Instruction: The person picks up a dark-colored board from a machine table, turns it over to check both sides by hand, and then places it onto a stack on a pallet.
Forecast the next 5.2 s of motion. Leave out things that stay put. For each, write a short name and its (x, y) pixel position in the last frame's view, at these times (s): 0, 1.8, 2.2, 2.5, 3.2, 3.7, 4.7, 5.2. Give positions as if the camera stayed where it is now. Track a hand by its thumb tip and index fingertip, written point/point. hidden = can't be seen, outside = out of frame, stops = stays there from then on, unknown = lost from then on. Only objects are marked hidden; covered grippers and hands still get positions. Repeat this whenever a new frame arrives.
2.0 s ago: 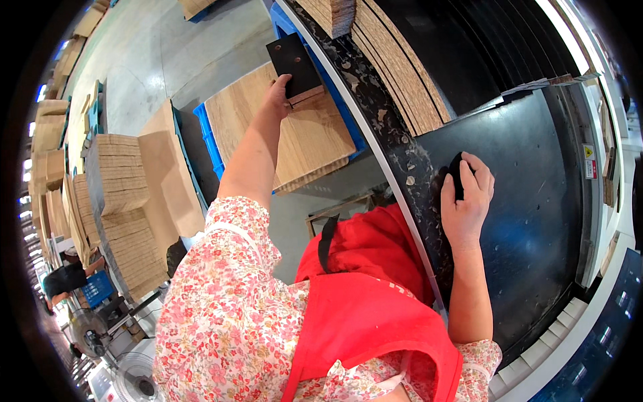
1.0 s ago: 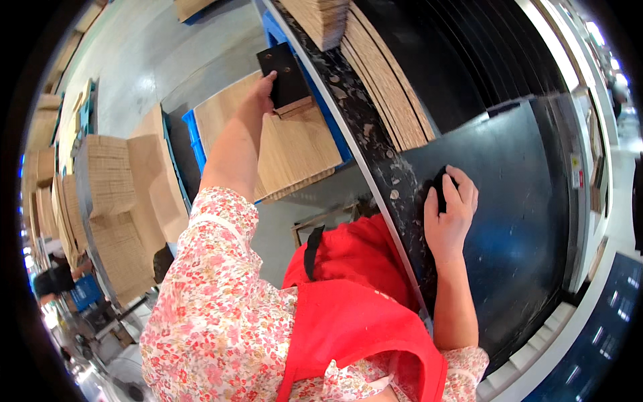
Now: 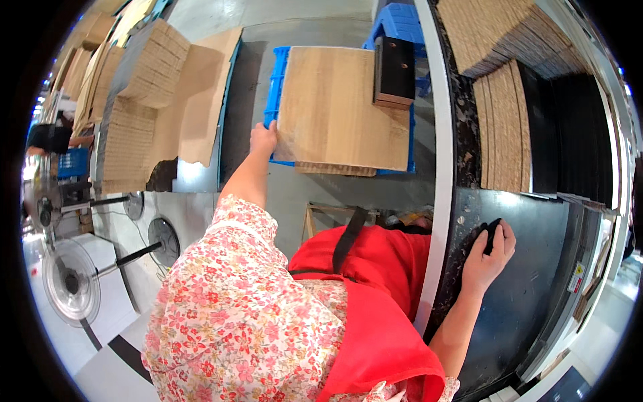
plain black board: (541, 126) (541, 126) (536, 148) (536, 234) (491, 360) (495, 358) (479, 337) (491, 346)
left hand: (274, 123)/(260, 125) (504, 133)/(494, 93) (501, 139)/(501, 129) (486, 221)/(499, 201) (470, 333)/(477, 328) (480, 329)/(492, 337) (453, 309)/(509, 293) (488, 304)/(513, 275)
right hand: (487, 234)/(497, 224) (500, 218)/(532, 215) (502, 223)/(535, 211) (486, 286)/(505, 273) (495, 358)/(493, 347) (474, 360)/(478, 355) (453, 332)/(474, 331) (479, 347)/(498, 343)

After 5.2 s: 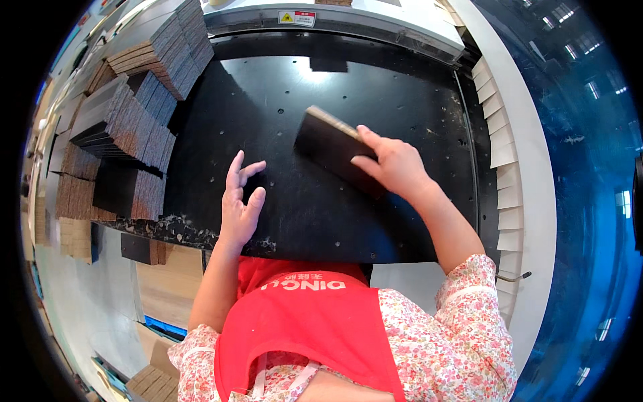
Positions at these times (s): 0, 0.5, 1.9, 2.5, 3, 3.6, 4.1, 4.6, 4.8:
plain black board: (342, 151) (473, 117) (421, 100) (415, 96) (417, 98) (417, 99) (417, 98) (415, 94) (415, 90)
black board with two drilled holes: hidden hidden (360, 40) (364, 48) (341, 101) (338, 100) (340, 94) stops
left hand: (261, 186)/(241, 151) (261, 188)/(257, 165) (325, 110)/(319, 87) (353, 68)/(340, 47) (309, 112)/(310, 98) (307, 114)/(304, 98) stops
right hand: (357, 160)/(359, 128) (475, 119)/(490, 111) (423, 130)/(432, 120) (424, 121)/(425, 118) (420, 118)/(421, 113) (420, 120)/(419, 115) (418, 120)/(419, 115) (415, 114)/(415, 108) (416, 109)/(416, 105)

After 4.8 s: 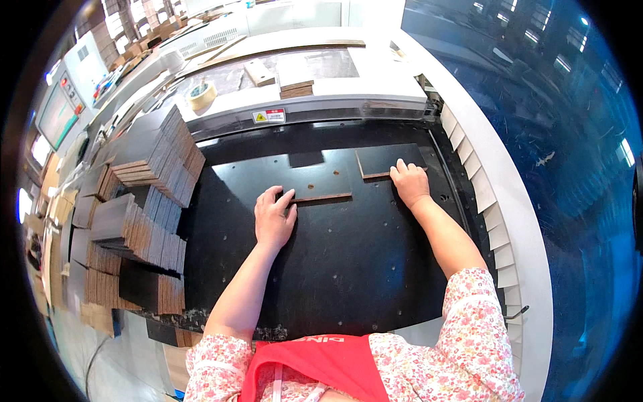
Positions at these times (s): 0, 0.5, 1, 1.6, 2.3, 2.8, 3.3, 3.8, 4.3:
plain black board: (388, 161) (412, 129) (415, 123) (414, 122) (431, 128) stops
black board with two drilled holes: (320, 183) (311, 182) (311, 182) (311, 182) (315, 180) (415, 176) (432, 179) (450, 170) (441, 149)
left hand: (292, 208)/(290, 192) (287, 213)/(288, 196) (290, 213)/(291, 194) (290, 213)/(291, 193) (296, 212)/(299, 192) (296, 216)/(292, 204) (298, 242)/(295, 234) stops
right hand: (395, 175)/(395, 171) (416, 138)/(417, 142) (393, 129)/(419, 130) (391, 129)/(417, 132) (317, 198)/(317, 171) (411, 199)/(424, 177) (424, 192)/(443, 178) (444, 179)/(462, 149) (450, 161)/(457, 149)

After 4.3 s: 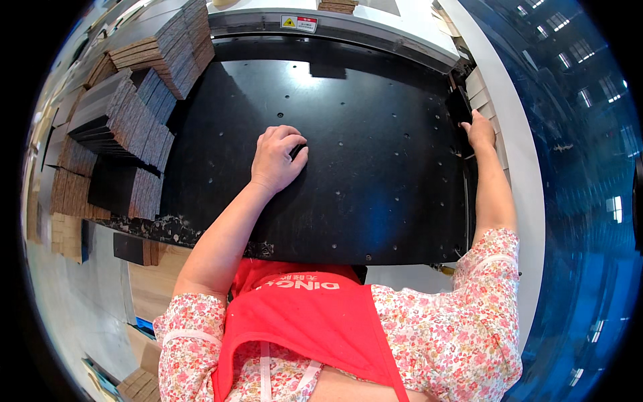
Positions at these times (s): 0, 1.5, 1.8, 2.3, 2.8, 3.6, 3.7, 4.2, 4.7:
black board with two drilled holes: (459, 108) (479, 109) (476, 108) (475, 107) (476, 110) (464, 106) (458, 113) (465, 133) (426, 109)
right hand: (465, 121)/(475, 114) (469, 115)/(475, 116) (468, 115)/(474, 118) (468, 115)/(474, 116) (469, 117)/(475, 120) (471, 115)/(474, 111) (466, 123)/(467, 120) (466, 129)/(467, 128) (432, 109)/(431, 104)

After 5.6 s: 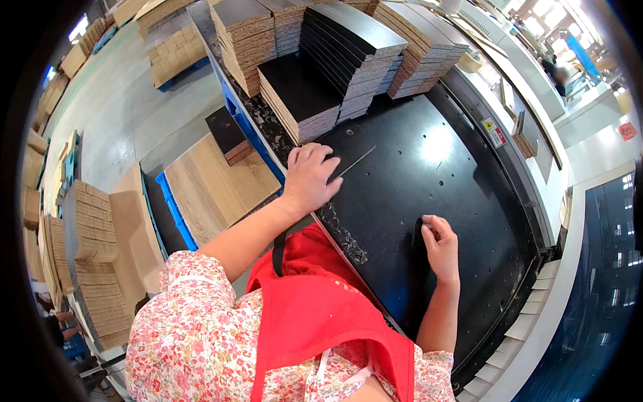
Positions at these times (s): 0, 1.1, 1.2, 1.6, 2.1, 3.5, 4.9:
plain black board: (298, 85) (298, 85) (298, 85) (297, 87) (297, 91) (292, 89) (280, 82)
left hand: (338, 184)/(338, 163) (300, 114)/(274, 93) (306, 119)/(278, 91) (287, 114)/(273, 101) (295, 118)/(278, 107) (279, 113)/(271, 107) (258, 238)/(255, 235)
right hand: (425, 229)/(427, 218) (421, 229)/(422, 221) (422, 229)/(423, 220) (422, 229)/(423, 222) (429, 236)/(426, 230) (424, 234)/(424, 232) (354, 322)/(353, 324)

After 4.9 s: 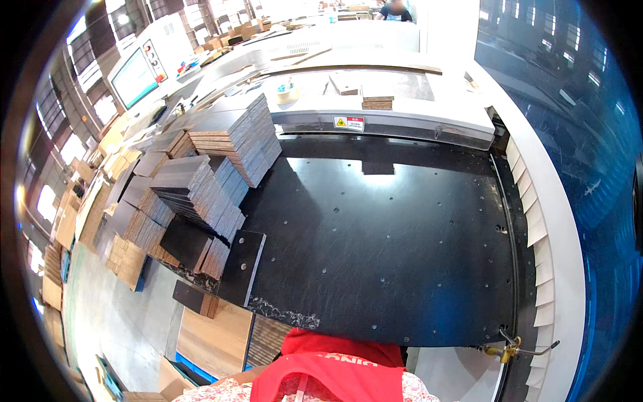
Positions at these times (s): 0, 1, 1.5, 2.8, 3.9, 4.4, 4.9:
plain black board: (185, 241) (185, 241) (185, 241) (196, 239) (379, 289) (371, 280) (371, 273)
left hand: (275, 355)/(273, 355) (274, 355)/(271, 355) (279, 356)/(276, 356) (190, 267)/(187, 261) (348, 315)/(353, 309) (343, 309)/(340, 304) (343, 302)/(334, 281)
right hand: (411, 354)/(413, 355) (417, 345)/(419, 346) (418, 348)/(422, 349) (374, 335)/(364, 319) (381, 310)/(383, 299) (376, 300)/(375, 287) (378, 286)/(374, 277)

